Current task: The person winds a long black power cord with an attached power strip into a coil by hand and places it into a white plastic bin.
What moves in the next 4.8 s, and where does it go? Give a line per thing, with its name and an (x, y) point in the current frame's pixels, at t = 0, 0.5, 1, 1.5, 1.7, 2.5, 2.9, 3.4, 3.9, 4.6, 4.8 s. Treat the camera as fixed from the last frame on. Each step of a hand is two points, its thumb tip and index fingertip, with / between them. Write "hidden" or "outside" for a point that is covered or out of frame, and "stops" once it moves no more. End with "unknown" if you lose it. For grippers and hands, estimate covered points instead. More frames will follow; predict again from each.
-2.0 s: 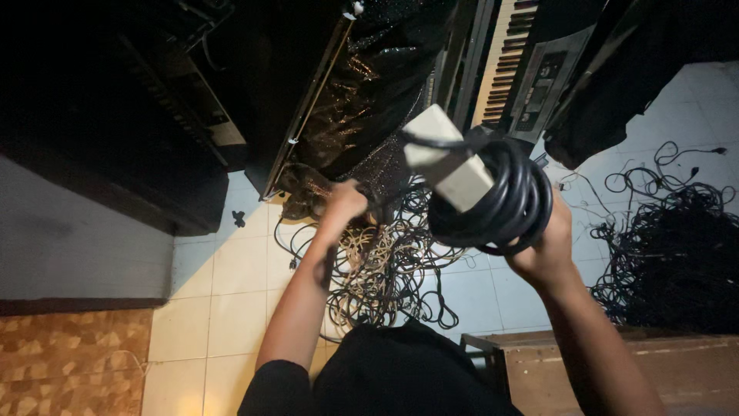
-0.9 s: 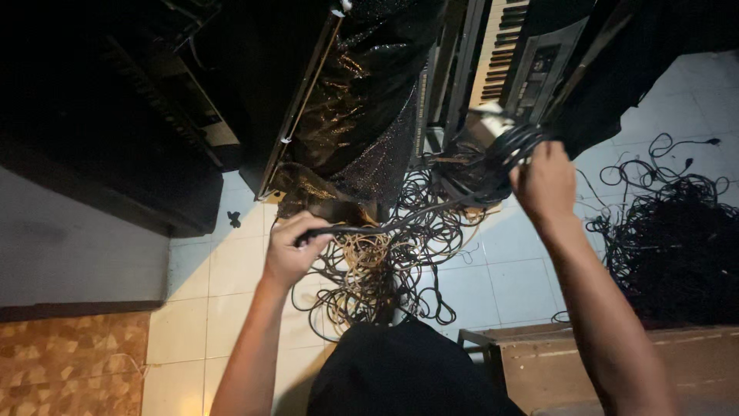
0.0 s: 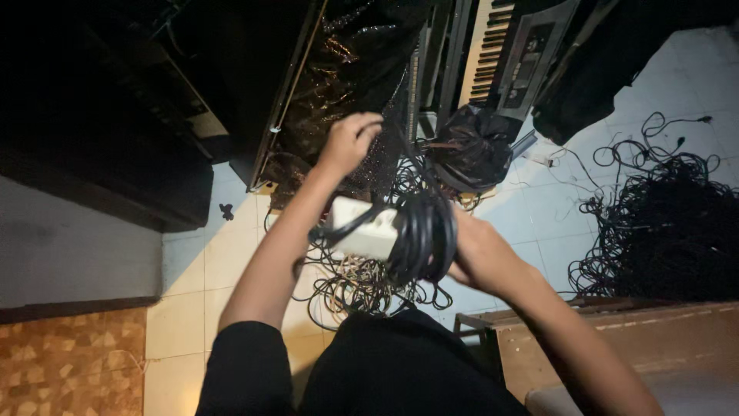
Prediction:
white power strip with black cord: (410, 236) (431, 187) (474, 125) (466, 150) (437, 176) (419, 227) (448, 181) (474, 145) (463, 165) (416, 236) (429, 222)
left hand: (378, 128)/(381, 119) (384, 186)/(386, 183) (373, 256)/(373, 253) (354, 259)/(353, 251) (363, 224)/(364, 214) (385, 148)/(387, 140) (403, 210)/(409, 219) (364, 266)/(365, 255) (363, 255)/(365, 244) (380, 168)/(380, 160) (393, 191)/(397, 189)
right hand: (432, 255)/(424, 215) (437, 202)/(458, 186) (481, 139)/(512, 132) (474, 172)/(496, 156) (451, 193)/(468, 174) (430, 242)/(440, 208) (451, 198)/(478, 167) (480, 157)/(504, 149) (468, 182)/(488, 169) (431, 247)/(436, 216) (445, 234)/(457, 198)

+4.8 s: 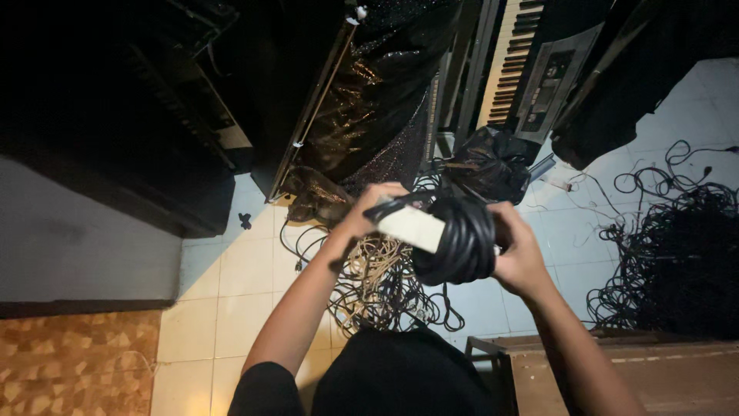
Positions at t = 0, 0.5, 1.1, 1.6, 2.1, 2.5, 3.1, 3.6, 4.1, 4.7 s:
white power strip with black cord: (446, 238) (488, 175) (471, 176) (439, 216) (453, 259) (450, 262) (472, 184) (480, 169) (476, 189) (450, 260)
left hand: (410, 205)/(413, 202) (407, 266)/(410, 263) (419, 278)/(406, 273) (447, 188)/(430, 160) (436, 205)/(424, 179) (426, 209)/(423, 197) (403, 271)/(405, 263) (398, 274)/(398, 270) (430, 243)/(407, 241) (424, 178)/(406, 184)
right hand: (462, 252)/(476, 216) (503, 191)/(525, 180) (482, 192)/(507, 178) (459, 236)/(471, 200) (474, 264)/(473, 232) (464, 274)/(462, 246) (486, 195)/(502, 182) (487, 187)/(514, 176) (484, 211)/(503, 196) (471, 271)/(479, 239)

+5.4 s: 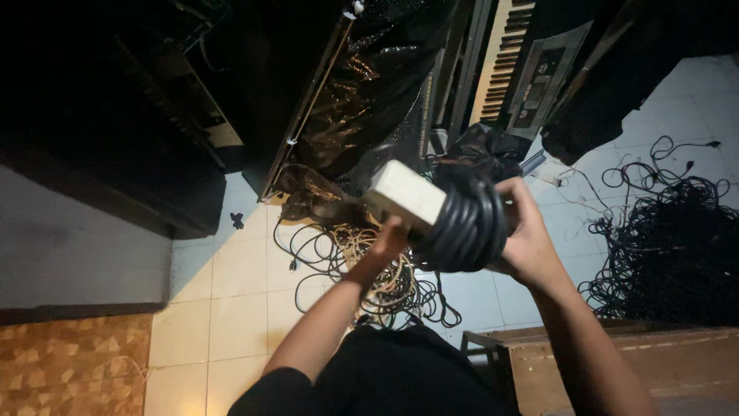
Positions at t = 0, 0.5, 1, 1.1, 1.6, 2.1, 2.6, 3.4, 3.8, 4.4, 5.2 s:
white power strip with black cord: (453, 216) (475, 194) (513, 148) (511, 152) (431, 231) (456, 226) (460, 200) (529, 136) (532, 89) (433, 240) (486, 204)
left hand: (413, 217)/(422, 211) (401, 257)/(401, 257) (414, 245)/(405, 243) (421, 239)/(406, 236) (436, 172)/(411, 154) (428, 174)/(430, 169) (430, 179)/(431, 168) (412, 221)/(403, 231) (399, 234)/(391, 235) (407, 194)/(408, 186) (374, 164)/(375, 187)
right hand: (467, 233)/(487, 198) (485, 214)/(524, 185) (522, 175)/(556, 159) (516, 178)/(549, 160) (454, 236)/(471, 205) (471, 248)/(494, 205) (476, 224)/(510, 183) (546, 161)/(563, 135) (528, 121)/(575, 110) (448, 237)/(449, 198) (503, 202)/(496, 162)

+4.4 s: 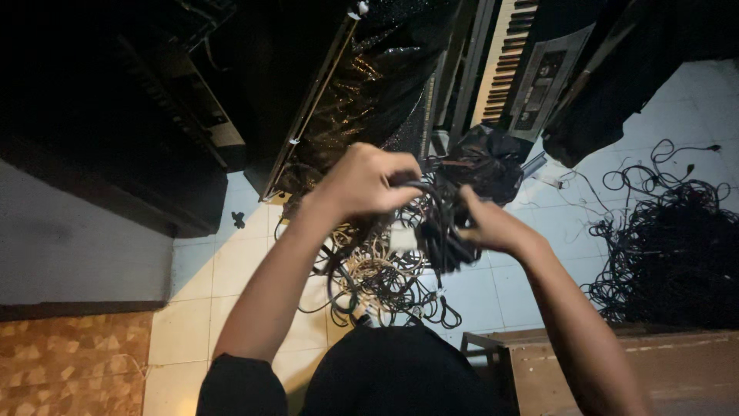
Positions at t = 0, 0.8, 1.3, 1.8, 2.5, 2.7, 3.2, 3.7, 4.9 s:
white power strip with black cord: (439, 237) (493, 201) (634, 174) (697, 157) (561, 136) (533, 149) (427, 219) (461, 268) (489, 167)
left hand: (415, 190)/(415, 182) (380, 161)/(381, 184) (343, 223)/(342, 235) (306, 287)/(306, 295) (427, 268)/(428, 264) (393, 247)/(391, 241) (429, 159)/(431, 134) (425, 175)/(426, 149) (435, 249)/(421, 258)
right hand: (453, 234)/(455, 196) (511, 199)/(504, 159) (571, 189)/(576, 148) (651, 195)/(665, 150) (568, 158)/(635, 140) (547, 165)/(582, 146) (446, 216)/(452, 182) (472, 256)/(468, 227) (519, 171)/(530, 168)

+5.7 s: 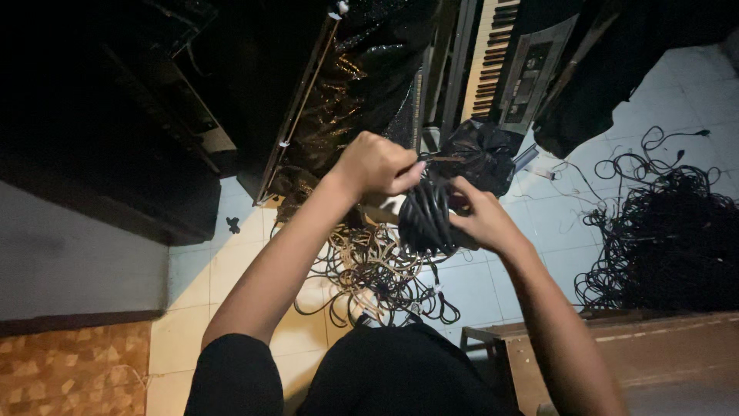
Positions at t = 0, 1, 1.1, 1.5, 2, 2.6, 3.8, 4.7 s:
white power strip with black cord: (425, 217) (465, 200) (480, 177) (516, 130) (480, 161) (442, 240) (567, 184) (504, 170)
left hand: (426, 165)/(405, 169) (425, 180)/(435, 185) (418, 199)/(429, 206) (410, 243)/(410, 248) (394, 219)/(392, 213) (408, 166)/(393, 164) (330, 214)/(324, 234) (376, 227)/(373, 207)
right hand: (444, 216)/(446, 193) (492, 198)/(493, 167) (510, 179)/(512, 147) (543, 139)/(559, 132) (491, 175)/(508, 152) (458, 236)/(455, 206) (621, 189)/(603, 169) (539, 180)/(544, 154)

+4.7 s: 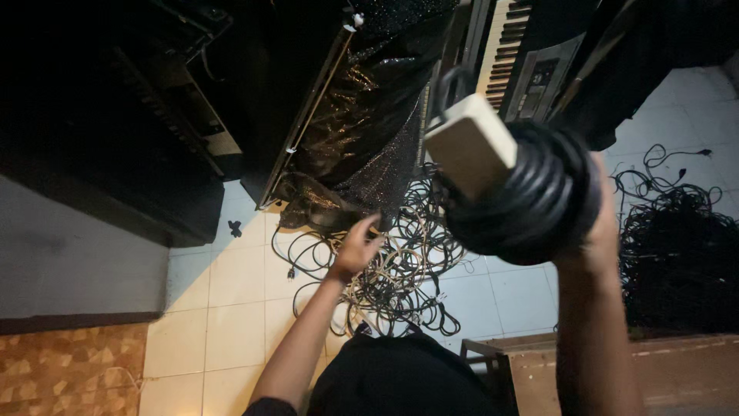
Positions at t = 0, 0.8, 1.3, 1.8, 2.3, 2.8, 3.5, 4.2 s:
white power strip with black cord: (514, 185) (530, 165) (467, 246) (493, 246) (542, 182) (516, 189) (460, 279) (506, 203)
left hand: (381, 236)/(378, 216) (418, 262)/(417, 255) (425, 213)/(427, 192) (434, 198)/(436, 202) (404, 254)/(393, 258) (380, 258)/(371, 253) (439, 223)/(437, 212) (406, 263)/(412, 262)
right hand: (554, 197)/(559, 172) (546, 176)/(570, 161) (493, 243)/(490, 218) (534, 233)/(518, 214) (573, 189)/(579, 170) (535, 196)/(544, 193) (476, 268)/(469, 250) (536, 210)/(531, 185)

